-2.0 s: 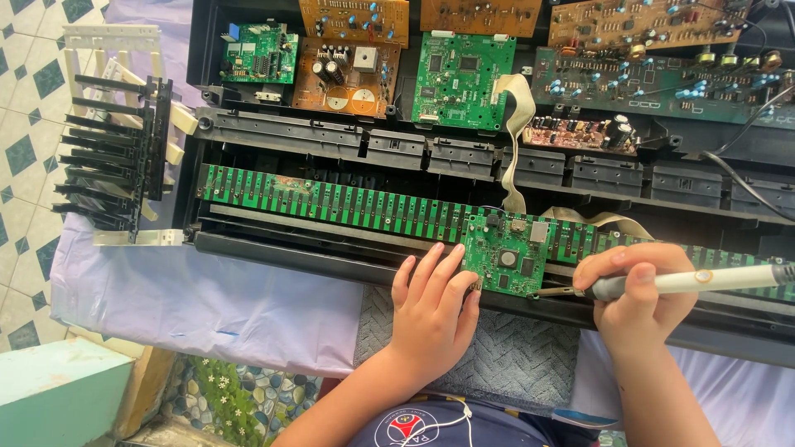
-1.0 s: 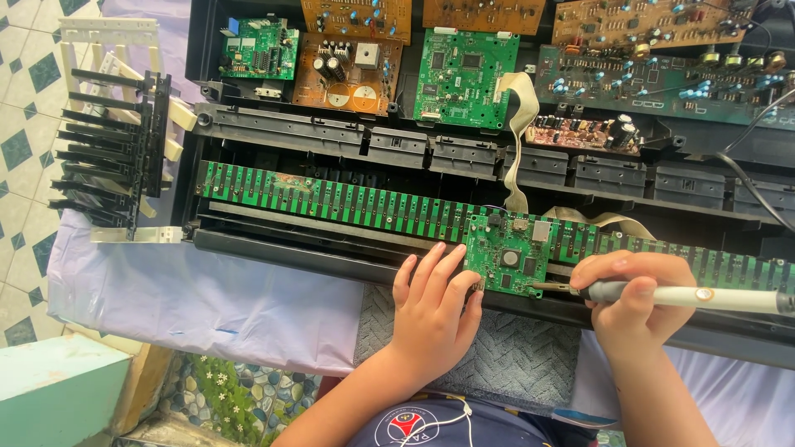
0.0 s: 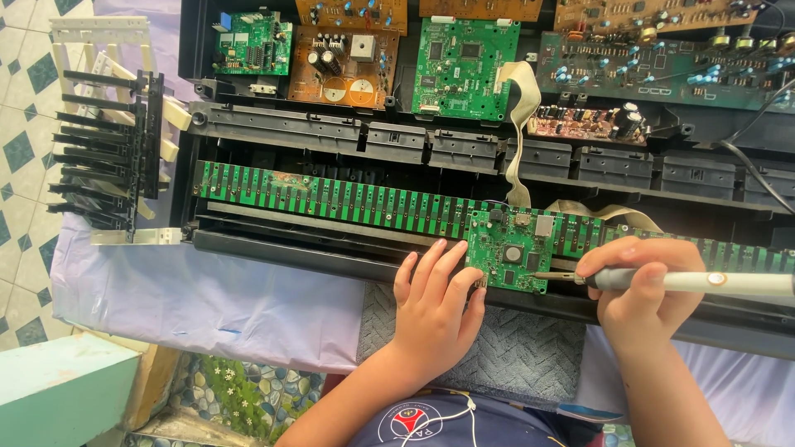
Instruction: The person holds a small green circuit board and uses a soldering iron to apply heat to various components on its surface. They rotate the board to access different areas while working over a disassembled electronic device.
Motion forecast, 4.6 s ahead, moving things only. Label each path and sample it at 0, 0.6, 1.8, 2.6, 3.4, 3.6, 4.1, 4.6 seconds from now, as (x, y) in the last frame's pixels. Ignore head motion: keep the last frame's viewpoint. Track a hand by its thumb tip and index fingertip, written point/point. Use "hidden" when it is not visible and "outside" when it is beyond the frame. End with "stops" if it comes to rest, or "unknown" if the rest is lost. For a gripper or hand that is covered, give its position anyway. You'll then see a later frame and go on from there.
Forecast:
white soldering iron with gray grip: (677, 282) (675, 277) (695, 289) (688, 294) (691, 288) (689, 286) (697, 284) (706, 269)
left hand: (478, 286)/(478, 277) (478, 288)/(479, 277) (495, 302)/(488, 267) (492, 293)/(495, 216) (491, 291)/(487, 225) stops
right hand: (657, 266)/(633, 258) (656, 262)/(632, 254) (678, 278)/(651, 254) (668, 286)/(647, 260) (676, 275)/(656, 254) (673, 269)/(651, 249) (682, 260)/(656, 250) (681, 245)/(658, 240)

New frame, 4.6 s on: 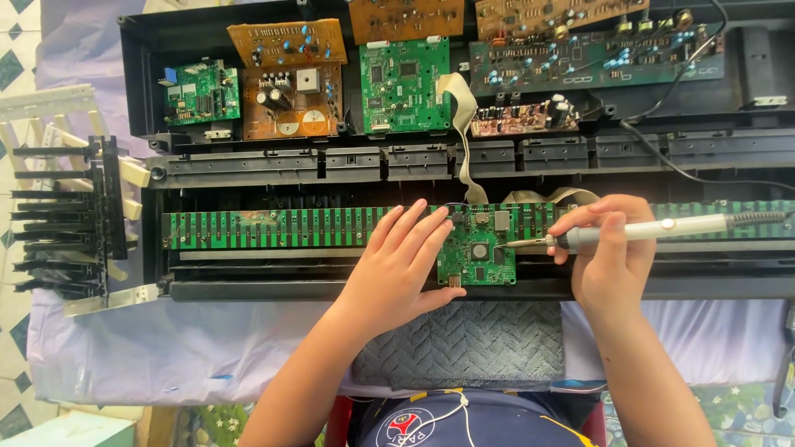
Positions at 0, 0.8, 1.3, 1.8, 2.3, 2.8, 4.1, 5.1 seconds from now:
left hand: (465, 290)/(449, 225) (466, 291)/(468, 237) (467, 291)/(453, 230) (467, 291)/(454, 231) (467, 291)/(453, 230) (469, 292)/(455, 230) stops

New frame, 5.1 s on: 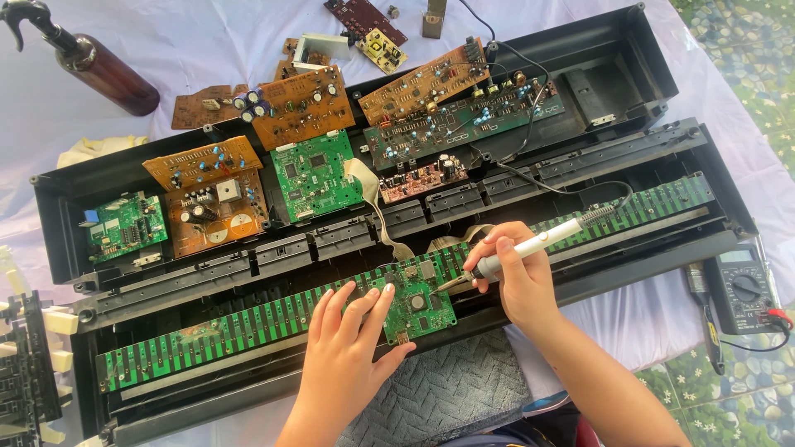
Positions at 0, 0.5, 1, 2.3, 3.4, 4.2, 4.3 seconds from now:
white soldering iron with gray grip: (528, 247) (528, 248) (530, 249) (535, 259) (528, 267) stops
right hand: (499, 238)/(489, 248) (502, 238)/(491, 247) (504, 240)/(492, 247) (512, 251)/(499, 251) (507, 261)/(490, 263) stops

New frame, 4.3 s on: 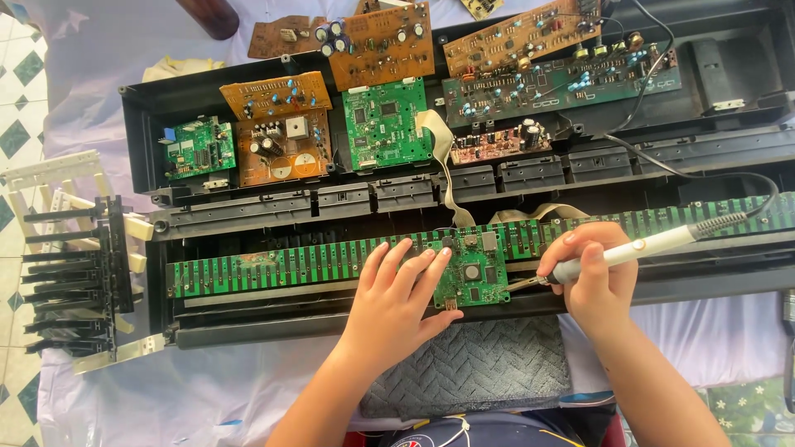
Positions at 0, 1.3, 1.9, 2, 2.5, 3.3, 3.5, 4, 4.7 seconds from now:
white soldering iron with gray grip: (615, 255) (611, 256) (614, 257) (611, 257) (626, 261) (613, 257) (596, 260) (589, 255) (594, 262)
right hand: (593, 245)/(574, 246) (599, 245)/(569, 248) (592, 247)/(572, 247) (588, 246)/(570, 247) (603, 249)/(586, 244) (590, 247)/(573, 245) (564, 255)/(552, 248) (557, 249)/(544, 249) (565, 260)/(549, 260)

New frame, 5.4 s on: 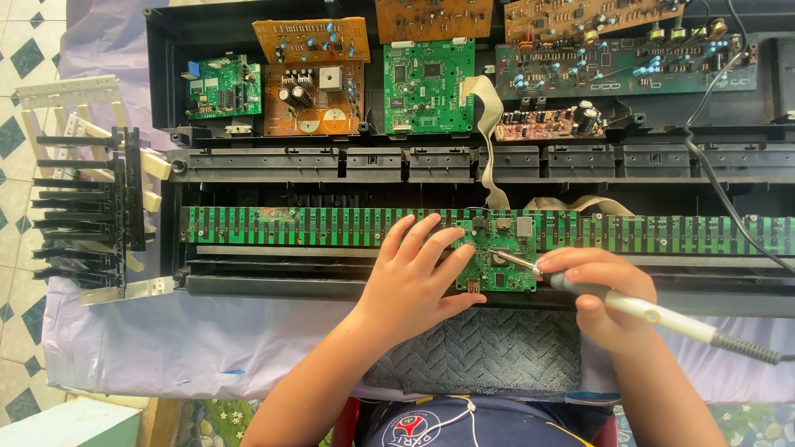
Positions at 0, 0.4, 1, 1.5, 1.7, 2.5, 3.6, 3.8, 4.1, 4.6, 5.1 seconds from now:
white soldering iron with gray grip: (626, 304) (609, 328) (604, 344) (610, 331) (613, 328) (616, 317) (618, 313) (621, 311) (624, 300) (627, 296) (653, 301)
right hand: (586, 301)/(569, 279) (569, 318)/(558, 299) (562, 347)/(549, 314) (574, 329)/(556, 304) (576, 328)/(556, 303) (580, 317)/(557, 291) (583, 311)/(564, 289) (585, 307)/(566, 287) (590, 297)/(573, 272) (588, 282)/(577, 268) (622, 279)/(604, 268)

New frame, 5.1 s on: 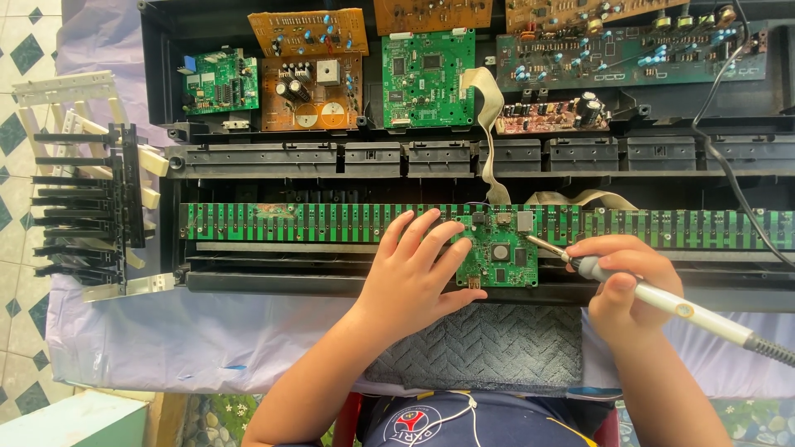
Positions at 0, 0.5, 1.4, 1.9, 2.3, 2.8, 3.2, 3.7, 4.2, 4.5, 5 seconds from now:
white soldering iron with gray grip: (655, 297) (678, 299) (658, 270) (679, 263) (629, 284) (620, 280) (634, 276) (565, 212) (553, 230) (550, 237) (559, 246)
left hand: (491, 293)/(466, 244) (490, 293)/(465, 244) (491, 291)/(462, 247) (490, 296)/(463, 254) (488, 293)/(464, 252) (488, 280)/(458, 246) (490, 277)/(467, 228) (491, 282)/(470, 224) (489, 280)/(466, 242) (488, 276)/(466, 247) (490, 277)/(468, 254)
right hand: (623, 274)/(605, 263) (654, 285)/(622, 274) (637, 266)/(610, 254) (659, 251)/(624, 240) (587, 278)/(573, 270) (580, 284)/(563, 276) (624, 288)/(586, 260) (535, 216)/(513, 211) (522, 235)/(503, 234) (520, 244)/(499, 241) (535, 250)/(509, 249)

